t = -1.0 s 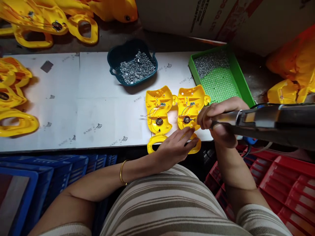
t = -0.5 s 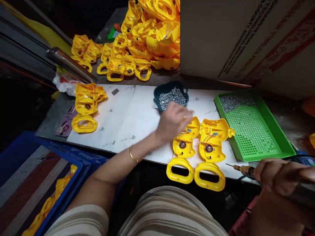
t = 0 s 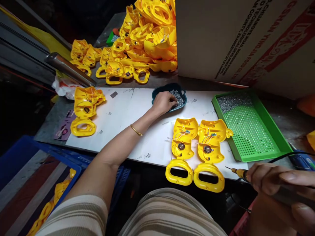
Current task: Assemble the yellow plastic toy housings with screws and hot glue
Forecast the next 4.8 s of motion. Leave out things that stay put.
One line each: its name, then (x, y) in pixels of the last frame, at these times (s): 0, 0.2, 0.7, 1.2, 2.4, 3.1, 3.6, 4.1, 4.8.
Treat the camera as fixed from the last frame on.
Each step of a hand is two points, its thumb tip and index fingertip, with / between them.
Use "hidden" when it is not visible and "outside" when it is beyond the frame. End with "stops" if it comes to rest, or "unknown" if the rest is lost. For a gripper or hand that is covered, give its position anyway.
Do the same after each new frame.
grey electric screwdriver: (293, 194) (292, 198) (308, 208) (301, 201) (280, 173) (275, 173) (270, 173) (276, 188) (298, 206)
left hand: (176, 102)/(176, 101) (181, 105)/(181, 104) (204, 164)/(206, 162) (206, 170)/(208, 163) (211, 196)/(221, 175) (215, 176)/(221, 174) (210, 187)/(223, 176) (175, 104)/(176, 99) (173, 99)/(174, 98)

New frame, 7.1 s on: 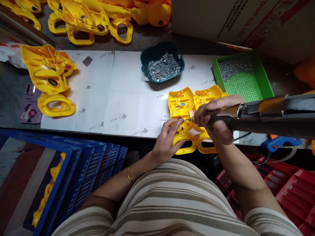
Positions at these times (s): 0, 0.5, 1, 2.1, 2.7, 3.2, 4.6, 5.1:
grey electric screwdriver: (266, 116) (262, 114) (277, 112) (305, 146) (291, 148) (282, 144) (237, 115) (239, 120)
left hand: (185, 139)/(183, 119) (185, 140)/(184, 120) (186, 140)/(186, 121) (172, 72)/(172, 72) (188, 132)/(186, 131) (190, 135)/(188, 127) (184, 132)/(174, 111) (185, 130)/(175, 112)
right hand: (214, 125)/(209, 111) (203, 125)/(200, 116) (213, 131)/(201, 113) (279, 153)/(270, 132) (264, 156)/(259, 133) (256, 156)/(247, 129) (195, 126)/(190, 113) (184, 136)/(192, 126)

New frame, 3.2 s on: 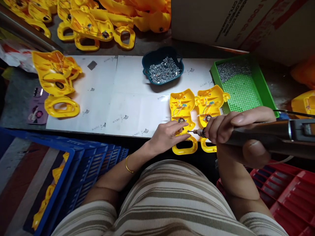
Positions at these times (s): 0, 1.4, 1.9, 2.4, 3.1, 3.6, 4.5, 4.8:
grey electric screwdriver: (271, 136) (233, 111) (235, 116) (265, 119) outside outside stops
blue hot glue gun: (283, 117) (283, 117) (283, 117) (283, 117) (283, 117) (296, 135) (300, 183) (255, 163)
yellow toy housing with side tab: (210, 111) (210, 111) (210, 111) (210, 111) (210, 111) (210, 131) (206, 128) (200, 127)
yellow toy housing: (183, 117) (182, 118) (182, 118) (183, 118) (181, 114) (176, 105) (183, 99) (179, 98)
left hand: (190, 135)/(188, 127) (184, 132)/(175, 112) (185, 130)/(175, 112) (184, 131)/(177, 114) (192, 156)/(207, 144) (163, 135)/(171, 146) (180, 138)/(192, 121) (178, 138)/(190, 125)
right hand: (250, 149)/(240, 124) (194, 124)/(189, 111) (183, 133)/(191, 125) (195, 135)/(190, 116) (291, 110)/(294, 99) (291, 146)/(293, 150) (256, 172)/(260, 160) (234, 167)/(227, 157)

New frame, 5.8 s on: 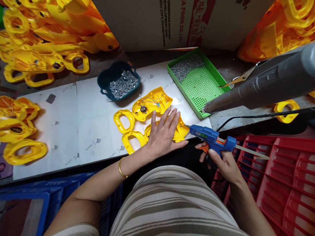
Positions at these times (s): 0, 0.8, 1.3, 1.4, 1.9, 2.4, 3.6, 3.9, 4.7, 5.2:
blue hot glue gun: (213, 140) (214, 139) (211, 140) (210, 138) (214, 130) (194, 105) (192, 107) (192, 106) (192, 105) (193, 121)
left hand: (187, 141)/(181, 113) (188, 141)/(181, 113) (188, 140)/(181, 113) (188, 140)/(180, 113) (184, 132)/(174, 105) (172, 110)/(159, 87) stops
right hand: (209, 150)/(200, 146) (208, 151)/(204, 153) (207, 152)/(203, 155) (205, 151)/(201, 153) (205, 143)/(199, 140) (189, 116)/(189, 122) (187, 117)/(189, 122) (187, 117)/(189, 123) (187, 117)/(194, 126) (187, 134)/(186, 129)

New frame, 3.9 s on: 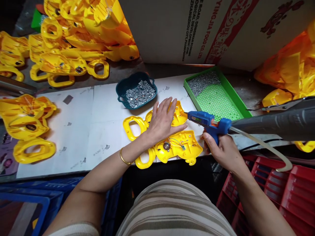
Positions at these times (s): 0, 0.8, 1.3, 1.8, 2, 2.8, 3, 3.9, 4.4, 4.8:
blue hot glue gun: (209, 123) (209, 123) (211, 142) (303, 175) (288, 151) (270, 147) stops
left hand: (187, 126)/(178, 101) (186, 127)/(178, 100) (184, 126)/(177, 100) (187, 124)/(181, 95) (184, 124)/(177, 95) (164, 153)/(156, 138) (164, 153)/(157, 139) (195, 143)/(195, 140) (193, 143)/(192, 144) (194, 143)/(191, 145)
right hand: (204, 135)/(204, 140) (204, 135)/(209, 144) (205, 154)/(201, 147) (292, 178)/(280, 172) (278, 147)/(270, 143) (173, 139)/(172, 132) (164, 135)/(166, 134) (200, 141)/(198, 140) (211, 145)/(206, 135) (201, 149)/(197, 137)

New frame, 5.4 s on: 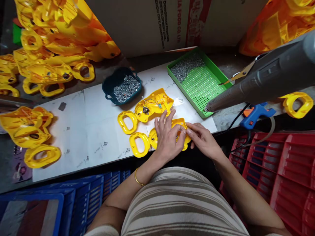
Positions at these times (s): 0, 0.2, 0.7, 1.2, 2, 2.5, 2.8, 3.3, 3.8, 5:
yellow toy housing with side tab: (166, 136) (164, 144) (162, 153) (159, 145) (157, 138) stops
yellow toy housing: (148, 109) (148, 109) (148, 109) (148, 109) (149, 109) (150, 110) (149, 110) (152, 110) (152, 110) (141, 111)
left hand: (183, 131)/(182, 134) (180, 137)/(181, 139) (173, 150)/(172, 148) (175, 136)/(175, 123) (150, 99)/(153, 99) (159, 104)/(163, 104) (163, 100)/(165, 102) (165, 99)/(165, 106) (167, 100)/(166, 107) (154, 102)/(158, 105)
right hand: (187, 131)/(183, 124) (181, 135)/(177, 130) (174, 149)/(168, 138) (171, 134)/(167, 127) (172, 111)/(167, 108) (164, 97)/(165, 100) (161, 97)/(164, 99) (169, 101)/(169, 97) (170, 103)/(166, 99) (152, 98)/(156, 94)

